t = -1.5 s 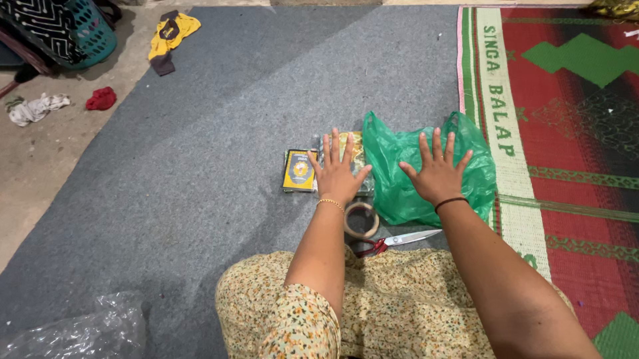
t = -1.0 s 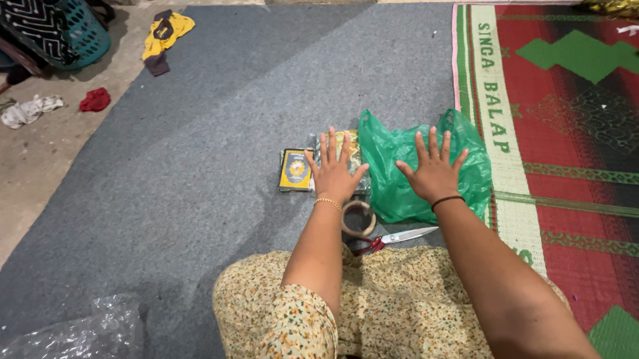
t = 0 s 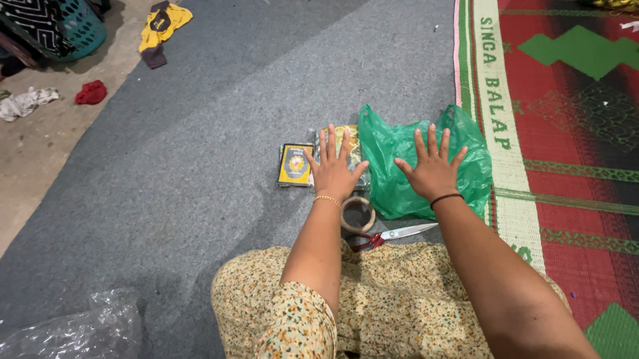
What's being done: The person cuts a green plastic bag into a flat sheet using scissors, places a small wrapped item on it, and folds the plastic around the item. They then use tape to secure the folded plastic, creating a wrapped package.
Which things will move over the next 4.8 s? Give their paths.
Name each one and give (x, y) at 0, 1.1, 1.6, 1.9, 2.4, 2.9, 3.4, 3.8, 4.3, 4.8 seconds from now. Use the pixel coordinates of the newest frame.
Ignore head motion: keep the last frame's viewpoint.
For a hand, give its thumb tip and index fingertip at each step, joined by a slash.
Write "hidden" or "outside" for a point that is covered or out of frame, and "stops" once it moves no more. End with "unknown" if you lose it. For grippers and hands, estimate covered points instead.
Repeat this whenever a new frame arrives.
green plastic bag: (421, 165) (421, 165) (421, 165) (427, 174) (426, 160) (403, 163) (371, 168) (370, 184) (333, 170) (333, 166)
red-handled scissors: (386, 235) (386, 234) (392, 238) (401, 240) (399, 237) (400, 250) (414, 234) (458, 196) (441, 188) (486, 169)
left hand: (368, 164)/(346, 130) (361, 215)/(359, 191) (372, 235)/(364, 210) (400, 229)/(389, 215) (375, 183)/(374, 176) (317, 175)/(312, 173) (278, 146)/(262, 147) (342, 219)/(318, 212) (285, 181)/(264, 163) (389, 239)/(386, 209)
right hand: (396, 161)/(419, 130) (374, 242)/(381, 236) (374, 237)/(405, 236) (398, 234)/(407, 245) (389, 241)/(395, 238) (390, 267)/(386, 264) (403, 256)/(404, 231) (457, 203)/(446, 192) (461, 223)/(450, 206) (480, 202)/(476, 196)

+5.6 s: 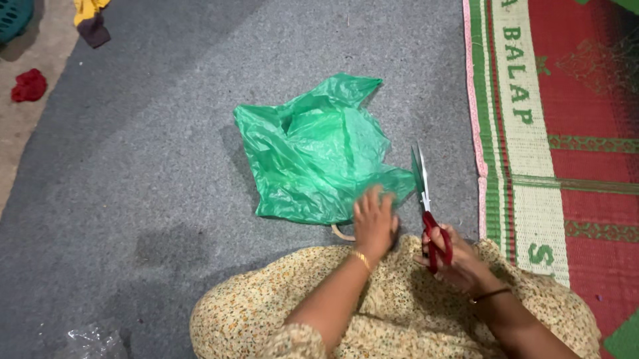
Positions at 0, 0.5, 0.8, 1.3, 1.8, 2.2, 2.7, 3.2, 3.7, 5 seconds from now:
green plastic bag: (318, 155) (342, 151) (335, 150) (327, 149) (322, 149) (323, 148) (327, 152) (326, 161) (325, 169) (324, 180)
red-handled scissors: (425, 202) (445, 212) (429, 239) (414, 231) (398, 218) (396, 220) (396, 217) (396, 208) (394, 207) (387, 190)
left hand: (393, 218)/(391, 197) (412, 211)/(412, 168) (379, 197)/(389, 184) (362, 201)/(376, 187) (361, 204)/(374, 184) (377, 202)/(385, 188) (372, 221)/(388, 205) (368, 229)/(388, 216) (368, 244)/(387, 229) (377, 200)/(368, 161)
right hand: (432, 230)/(429, 230) (440, 233)/(436, 246) (435, 261)/(429, 277) (414, 249)/(413, 272) (395, 233)/(397, 252) (397, 235)/(393, 252) (397, 230)/(391, 247) (395, 223)/(390, 242) (393, 222)/(392, 240) (389, 205)/(377, 207)

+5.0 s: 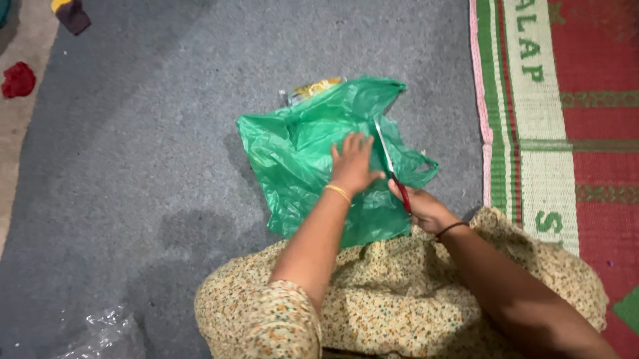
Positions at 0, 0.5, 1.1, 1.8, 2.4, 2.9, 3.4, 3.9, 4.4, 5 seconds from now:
green plastic bag: (324, 162) (326, 165) (331, 164) (332, 167) (332, 168) (330, 171) (331, 171) (325, 166) (337, 166) (340, 178)
red-handled scissors: (390, 168) (389, 152) (388, 138) (384, 128) (391, 124) (383, 124) (390, 114) (421, 144) (549, 96) (381, 124)
green plastic offcut: (414, 168) (414, 168) (414, 168) (414, 168) (414, 168) (414, 168) (414, 168) (413, 173) (517, 151) (547, 148)
left hand: (381, 179)/(369, 139) (381, 213)/(382, 168) (374, 220)/(385, 190) (373, 228)/(388, 201) (368, 226)/(388, 203) (367, 225)/(386, 203) (368, 220)/(388, 203) (369, 219)/(372, 182) (322, 165)/(299, 137) (305, 171)/(280, 159)
right hand: (393, 182)/(382, 186) (390, 170)/(387, 181) (386, 157)/(386, 172) (383, 145)/(386, 161) (389, 139)/(392, 158) (385, 136)/(387, 157) (386, 135)/(394, 147) (438, 169)/(442, 160) (524, 134)/(540, 129) (394, 139)/(397, 131)

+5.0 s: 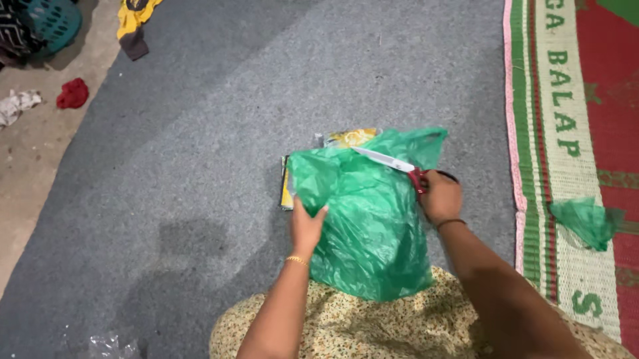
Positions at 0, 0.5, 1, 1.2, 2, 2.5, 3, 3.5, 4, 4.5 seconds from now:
green plastic bag: (361, 217) (449, 183) (454, 197) (456, 197) (456, 197) (456, 197) (391, 203) (364, 203) (367, 196) (370, 198)
red-handled scissors: (407, 168) (583, 170) (552, 169) (499, 179) (426, 195) (428, 191) (443, 204) (451, 257) (437, 283) (431, 259)
roll of tape: hidden (376, 246) (376, 246) (376, 246) (363, 229) (288, 188) (289, 196) stops
small yellow and black booklet stack: (288, 185) (288, 185) (299, 166) (309, 146) (336, 102) stops
patterned cloth in clear wrapper: (350, 139) (350, 139) (348, 160) (356, 141) (387, 105) stops
green plastic offcut: (424, 150) (553, 183) (536, 163) stops
left hand: (328, 208)/(303, 192) (423, 165)/(393, 120) (357, 191)/(297, 179) (366, 174)/(311, 158) (354, 225)/(355, 211) (298, 193)/(271, 188) (317, 181)/(298, 166) (421, 268)/(417, 232) (403, 185)/(396, 179) (412, 218)/(408, 214)
right hand: (420, 184)/(424, 177) (573, 204)/(588, 198) (531, 205)/(549, 204) (485, 212)/(498, 212) (416, 230)/(432, 225) (419, 225)/(431, 223) (433, 244)/(443, 248) (457, 283)/(441, 307) (455, 319)/(425, 332) (436, 281)/(420, 303)

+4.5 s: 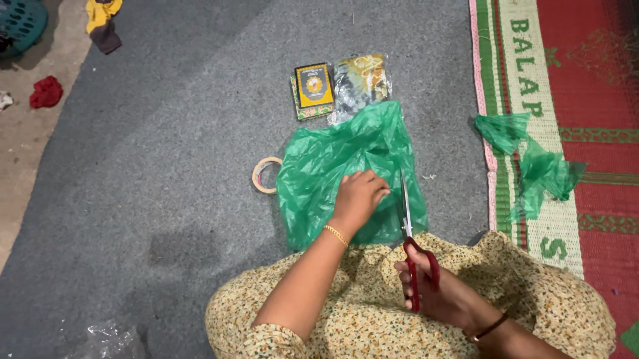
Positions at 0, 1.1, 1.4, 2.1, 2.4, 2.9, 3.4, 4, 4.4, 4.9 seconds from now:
green plastic bag: (349, 177) (346, 181) (347, 178) (347, 183) (344, 185) (340, 190) (392, 159) (388, 158) (384, 173) (396, 169)
red-handled scissors: (408, 229) (412, 215) (411, 207) (406, 200) (415, 188) (413, 176) (442, 181) (426, 221) (422, 225) (420, 230)
left hand: (389, 193)/(385, 189) (388, 223)/(386, 221) (384, 225)/(383, 224) (378, 237)/(380, 233) (381, 246)/(378, 243) (369, 253)/(369, 250) (272, 154)/(274, 151) (375, 143)/(408, 163) (371, 132)/(386, 147) (373, 147)/(405, 137)
right hand: (413, 249)/(399, 272) (416, 238)/(405, 256) (412, 230)/(404, 249) (410, 222)/(398, 241) (422, 206)/(402, 227) (428, 194)/(416, 216) (456, 210)/(429, 232) (427, 272)/(412, 272) (424, 272)/(410, 275) (432, 276)/(401, 273)

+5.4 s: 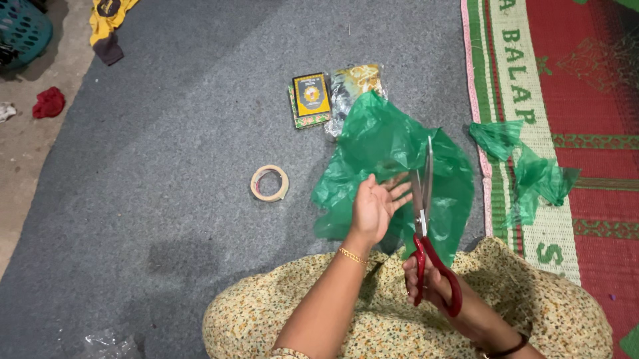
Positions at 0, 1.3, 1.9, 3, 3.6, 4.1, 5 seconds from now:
green plastic bag: (394, 175) (390, 179) (363, 108) (420, 120) (433, 134) (452, 157) (456, 155)
red-handled scissors: (421, 224) (411, 241) (388, 248) (429, 229) (445, 213) (474, 193) (477, 188)
left hand: (371, 175)/(404, 172) (387, 165)/(386, 158) (374, 156)/(360, 133) (423, 197)/(410, 171) (423, 216)/(418, 190) (428, 228)/(415, 194) (413, 214)/(394, 177)
right hand: (435, 265)/(404, 267) (424, 277)/(414, 298) (397, 300)/(388, 310) (440, 270)/(406, 280) (459, 255)/(425, 268) (490, 225)/(447, 238) (486, 221)/(447, 229)

